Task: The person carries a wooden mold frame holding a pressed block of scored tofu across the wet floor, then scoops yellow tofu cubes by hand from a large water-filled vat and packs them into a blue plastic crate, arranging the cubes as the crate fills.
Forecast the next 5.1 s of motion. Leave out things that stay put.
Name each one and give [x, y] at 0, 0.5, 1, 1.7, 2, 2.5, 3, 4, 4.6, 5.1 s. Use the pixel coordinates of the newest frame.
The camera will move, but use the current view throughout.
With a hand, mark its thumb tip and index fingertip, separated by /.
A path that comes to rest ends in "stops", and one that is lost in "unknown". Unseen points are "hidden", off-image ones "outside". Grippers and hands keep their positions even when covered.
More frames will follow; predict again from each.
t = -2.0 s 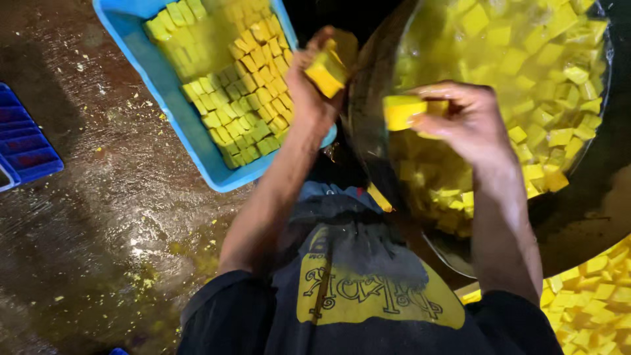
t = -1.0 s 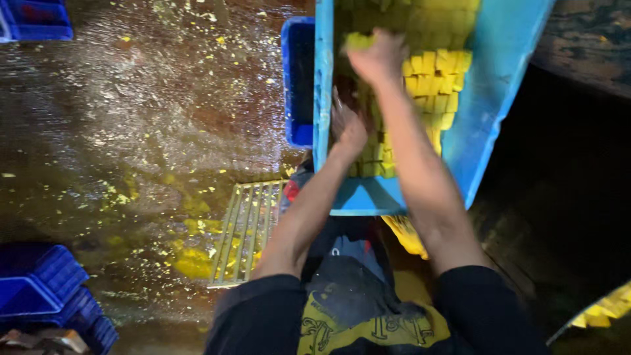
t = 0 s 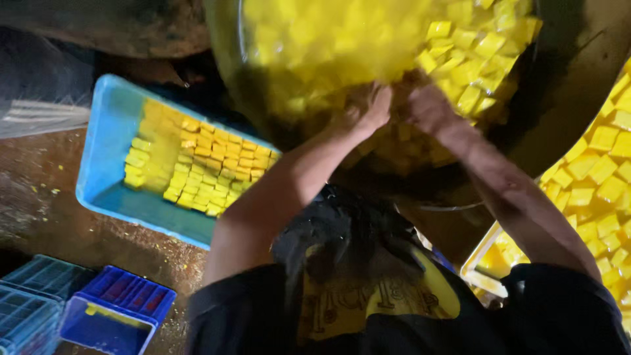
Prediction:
stack of yellow tofu cubes: hidden hidden outside outside [298, 18] [214, 94] [264, 166] hidden hidden hidden
left hand: [373, 108]/[379, 101] [369, 57]/[375, 47] outside outside unknown
right hand: [406, 109]/[398, 99] [382, 15]/[389, 11] outside [387, 41]/[381, 25] [363, 43]/[358, 24] [329, 56]/[317, 40] [260, 180]/[243, 152] [251, 211]/[244, 194] [384, 97]/[380, 80] outside

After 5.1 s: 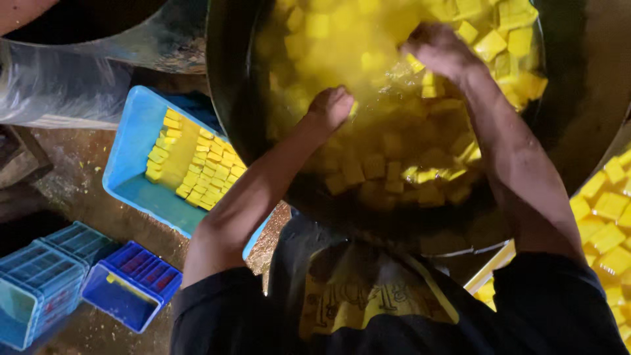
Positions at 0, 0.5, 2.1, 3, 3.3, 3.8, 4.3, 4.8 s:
stack of yellow tofu cubes: hidden hidden [247, 90] [262, 215] [260, 199] hidden hidden hidden
left hand: [353, 113]/[347, 106] [366, 39]/[360, 39] [216, 78]/[223, 69] [234, 198]/[247, 182] [217, 196]/[235, 182] [249, 162]/[238, 159] [369, 125]/[366, 125] [345, 150]/[346, 149]
right hand: [397, 51]/[402, 48] [354, 18]/outside [355, 126]/[355, 115] [253, 232]/[241, 202] [255, 202]/[261, 184] [261, 220]/[258, 200] [398, 141]/[395, 121] [429, 93]/[421, 74]

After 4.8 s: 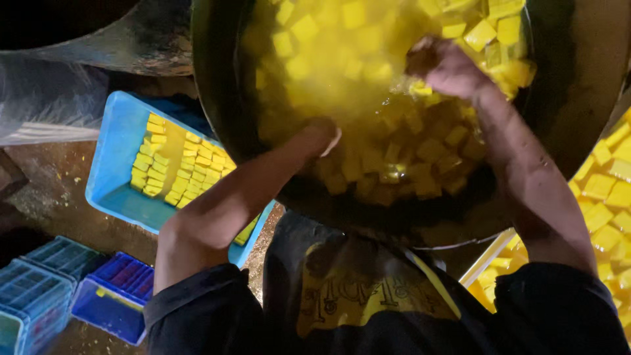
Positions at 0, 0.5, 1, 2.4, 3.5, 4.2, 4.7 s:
stack of yellow tofu cubes: hidden hidden [379, 52] [229, 97] [229, 190] [164, 180] hidden
left hand: [335, 142]/[337, 141] [379, 91]/[386, 75] [367, 28]/[382, 14] [191, 89]/[199, 78] [193, 187]/[214, 163] [195, 184]/[183, 183] [191, 175]/[181, 177]
right hand: [417, 80]/[408, 60] [375, 48]/[378, 36] [395, 59]/[397, 41] [307, 123]/[315, 119] [220, 206]/[214, 188] [146, 194]/[133, 163] [159, 179]/[146, 170]

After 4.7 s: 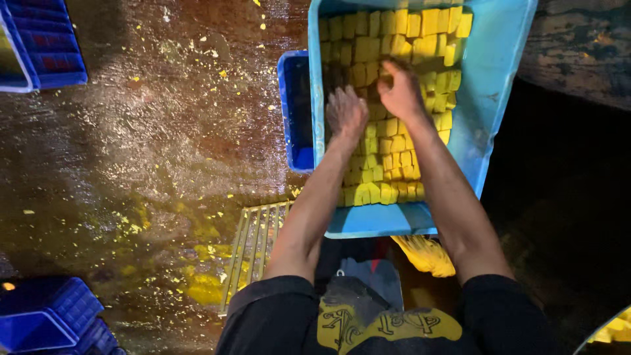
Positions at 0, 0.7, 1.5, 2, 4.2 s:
left hand: [367, 90]/[348, 72] [367, 96]/[355, 67] [547, 268]/[563, 264] [514, 225]/[508, 217] unknown
right hand: [369, 68]/[374, 42] [396, 61]/[404, 43] [517, 286]/[526, 277] [564, 267]/[566, 249] [521, 248]/[529, 236]

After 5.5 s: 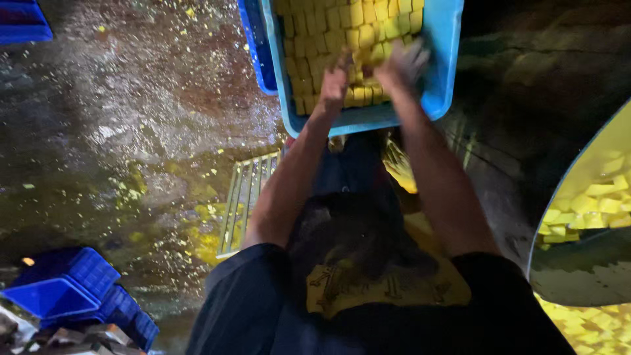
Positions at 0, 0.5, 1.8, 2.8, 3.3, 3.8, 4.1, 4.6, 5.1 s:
stack of yellow tofu cubes: hidden hidden [569, 149] outside [604, 102] [544, 96] [503, 93] [369, 100] [338, 87]
left hand: [353, 45]/[351, 16] [445, 47]/[431, 32] [566, 159]/[584, 147] outside unknown
right hand: [364, 64]/[396, 26] [456, 130]/[471, 98] [600, 119]/[602, 119] [587, 148]/[600, 139] [530, 117]/[540, 119] [561, 138]/[572, 118] [508, 126]/[535, 102] [360, 104]/[358, 80] [323, 82]/[330, 62]

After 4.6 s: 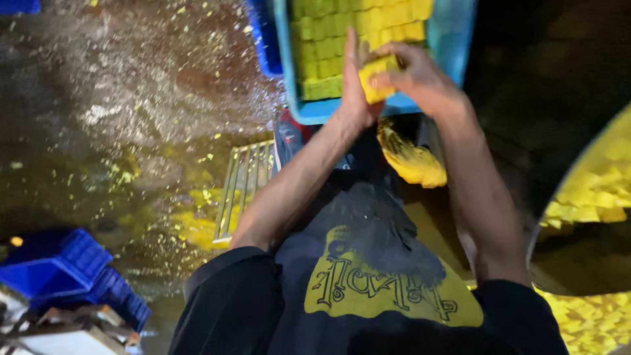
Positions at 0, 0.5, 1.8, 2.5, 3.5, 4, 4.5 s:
stack of yellow tofu cubes: [379, 77] [345, 64] hidden hidden hidden hidden hidden
stack of yellow tofu cubes: hidden hidden [540, 139] [601, 97] outside hidden hidden
left hand: [347, 35]/[377, 35] [339, 41]/[333, 31] [538, 133]/[550, 124] [617, 102]/[608, 94] outside unknown
right hand: [370, 79]/[368, 54] [329, 55]/[337, 35] [630, 118]/[621, 120] outside outside outside [576, 68]/[581, 54]

